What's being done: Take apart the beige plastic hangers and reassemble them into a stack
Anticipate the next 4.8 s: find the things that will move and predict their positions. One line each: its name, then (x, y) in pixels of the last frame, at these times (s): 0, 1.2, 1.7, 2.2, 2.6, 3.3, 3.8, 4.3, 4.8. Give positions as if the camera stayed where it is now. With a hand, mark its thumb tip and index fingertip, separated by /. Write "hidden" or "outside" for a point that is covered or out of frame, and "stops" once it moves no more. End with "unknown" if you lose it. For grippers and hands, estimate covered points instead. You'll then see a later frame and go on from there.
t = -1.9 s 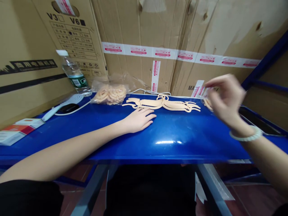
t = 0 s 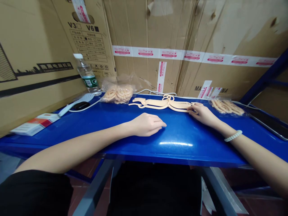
beige folding plastic hanger: (168, 102) (175, 92) (170, 99) (169, 100) (169, 101) (170, 116) (167, 118) (171, 119) (170, 120)
left hand: (161, 128)/(166, 128) (153, 111)/(155, 107) (152, 108)/(146, 98) (152, 108)/(155, 105) (151, 108)/(154, 103) (155, 109)/(155, 103) (161, 110)/(153, 103) (166, 121)/(167, 113) (163, 125)/(169, 112)
right hand: (189, 112)/(187, 111) (194, 106)/(194, 103) (191, 109)/(189, 106) (191, 109)/(187, 108) (193, 108)/(190, 107) (190, 109)/(189, 105) (179, 121)/(178, 118) (178, 126)/(170, 115) (178, 126)/(173, 121)

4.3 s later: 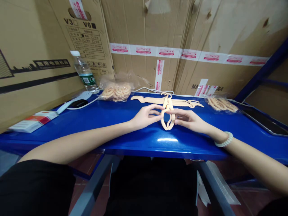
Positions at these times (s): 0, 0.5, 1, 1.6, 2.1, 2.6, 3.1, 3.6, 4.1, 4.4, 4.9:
beige folding plastic hanger: (167, 100) (167, 100) (167, 100) (167, 100) (167, 100) (167, 100) (167, 100) (167, 100) (168, 101) (171, 98) (175, 90)
left hand: (163, 117)/(164, 110) (160, 121)/(166, 109) (159, 122)/(164, 113) (156, 119)/(157, 119) (156, 118)/(158, 117) (153, 113)/(154, 111) (152, 113)/(154, 112) (153, 117)/(156, 119) (153, 116)/(157, 117) (153, 113)/(156, 112) (150, 105)/(148, 100)
right hand: (174, 122)/(167, 112) (174, 122)/(169, 117) (172, 122)/(166, 112) (174, 122)/(168, 120) (174, 123)/(168, 120) (185, 112)/(181, 108) (185, 113)/(182, 105) (186, 110)/(182, 108) (188, 109)/(187, 111) (190, 106)/(190, 106) (192, 102)/(193, 102)

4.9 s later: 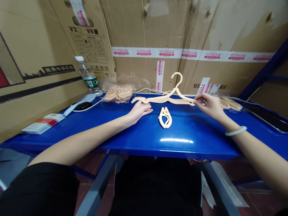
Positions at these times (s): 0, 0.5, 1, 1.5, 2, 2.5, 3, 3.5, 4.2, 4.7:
beige folding plastic hanger: (175, 91) (168, 97) (167, 96) (167, 96) (170, 99) (170, 115) (170, 116) (173, 113) (173, 114) (179, 117)
left hand: (152, 106)/(149, 101) (155, 109)/(157, 101) (153, 108)/(156, 101) (154, 108)/(157, 102) (154, 106)/(155, 101) (159, 109)/(158, 102) (163, 112)/(158, 104) (165, 122)/(171, 108) (165, 123)/(171, 106) (163, 124)/(170, 116)
right hand: (194, 101)/(195, 101) (189, 106)/(188, 105) (191, 103)/(190, 102) (191, 102)/(192, 93) (195, 98)/(192, 96) (184, 109)/(186, 108) (181, 120)/(173, 112) (181, 120)/(173, 108) (182, 120)/(172, 111) (180, 121)/(174, 110)

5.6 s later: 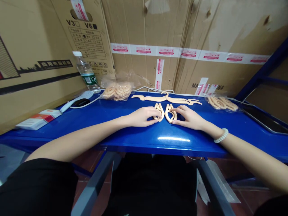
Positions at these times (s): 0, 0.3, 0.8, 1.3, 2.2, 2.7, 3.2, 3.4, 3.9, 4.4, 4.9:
beige folding plastic hanger: (166, 98) (166, 98) (166, 98) (166, 98) (166, 98) (166, 98) (169, 98) (173, 92) (171, 90) (165, 94) (165, 95)
left hand: (157, 120)/(161, 120) (158, 117)/(162, 115) (144, 114)/(147, 114) (149, 115)/(147, 114) (144, 110)/(147, 108) (144, 111)/(148, 110) (144, 109)/(147, 108) (144, 108)/(147, 104) (148, 103)/(145, 93) (150, 103)/(152, 98) (150, 104)/(152, 98)
right hand: (172, 123)/(169, 111) (172, 123)/(169, 111) (173, 121)/(169, 111) (172, 121)/(168, 110) (189, 109)/(184, 103) (186, 108)/(183, 103) (187, 107)/(188, 107) (190, 103)/(192, 103) (188, 103)/(187, 101) (186, 104)/(182, 102) (189, 102)/(184, 98)

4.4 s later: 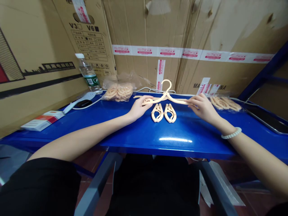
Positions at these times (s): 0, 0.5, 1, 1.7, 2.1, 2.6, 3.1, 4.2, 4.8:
beige folding plastic hanger: (166, 95) (167, 95) (169, 103) (167, 118) (169, 115) (170, 114) (169, 115) (182, 115) (178, 113)
left hand: (152, 104)/(153, 99) (152, 105)/(154, 99) (152, 102)/(152, 97) (162, 110)/(160, 100) (162, 112)/(157, 104) (164, 117)/(167, 109) (165, 117)/(168, 110) (164, 131)/(170, 117) (165, 129)/(169, 119)
right hand: (188, 104)/(184, 103) (191, 102)/(186, 99) (193, 99)/(189, 95) (177, 119)/(171, 114) (177, 117)/(169, 110) (177, 119)/(170, 110) (176, 121)/(169, 112) (182, 124)/(176, 110) (178, 123)/(173, 109)

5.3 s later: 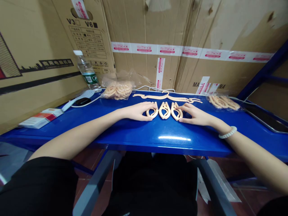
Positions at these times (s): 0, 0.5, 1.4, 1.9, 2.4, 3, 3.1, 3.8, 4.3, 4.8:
beige folding plastic hanger: (167, 97) (167, 97) (167, 97) (170, 97) (178, 85) (166, 92) (164, 94) (164, 93) (169, 102) (164, 114)
left hand: (153, 119)/(159, 111) (154, 105)/(155, 103) (139, 104)/(142, 97) (140, 104)/(143, 98) (144, 102)/(146, 97) (152, 102)/(146, 89) (153, 104)/(152, 93) (152, 102)/(153, 99) (152, 100)/(150, 95) (160, 106)/(153, 103)
right hand: (179, 121)/(174, 109) (182, 113)/(178, 106) (187, 106)/(184, 102) (189, 106)/(189, 106) (193, 99)/(194, 98) (188, 101)/(186, 99) (187, 102)/(185, 100) (193, 99)/(185, 96) (193, 97)/(189, 94) (176, 115)/(173, 113)

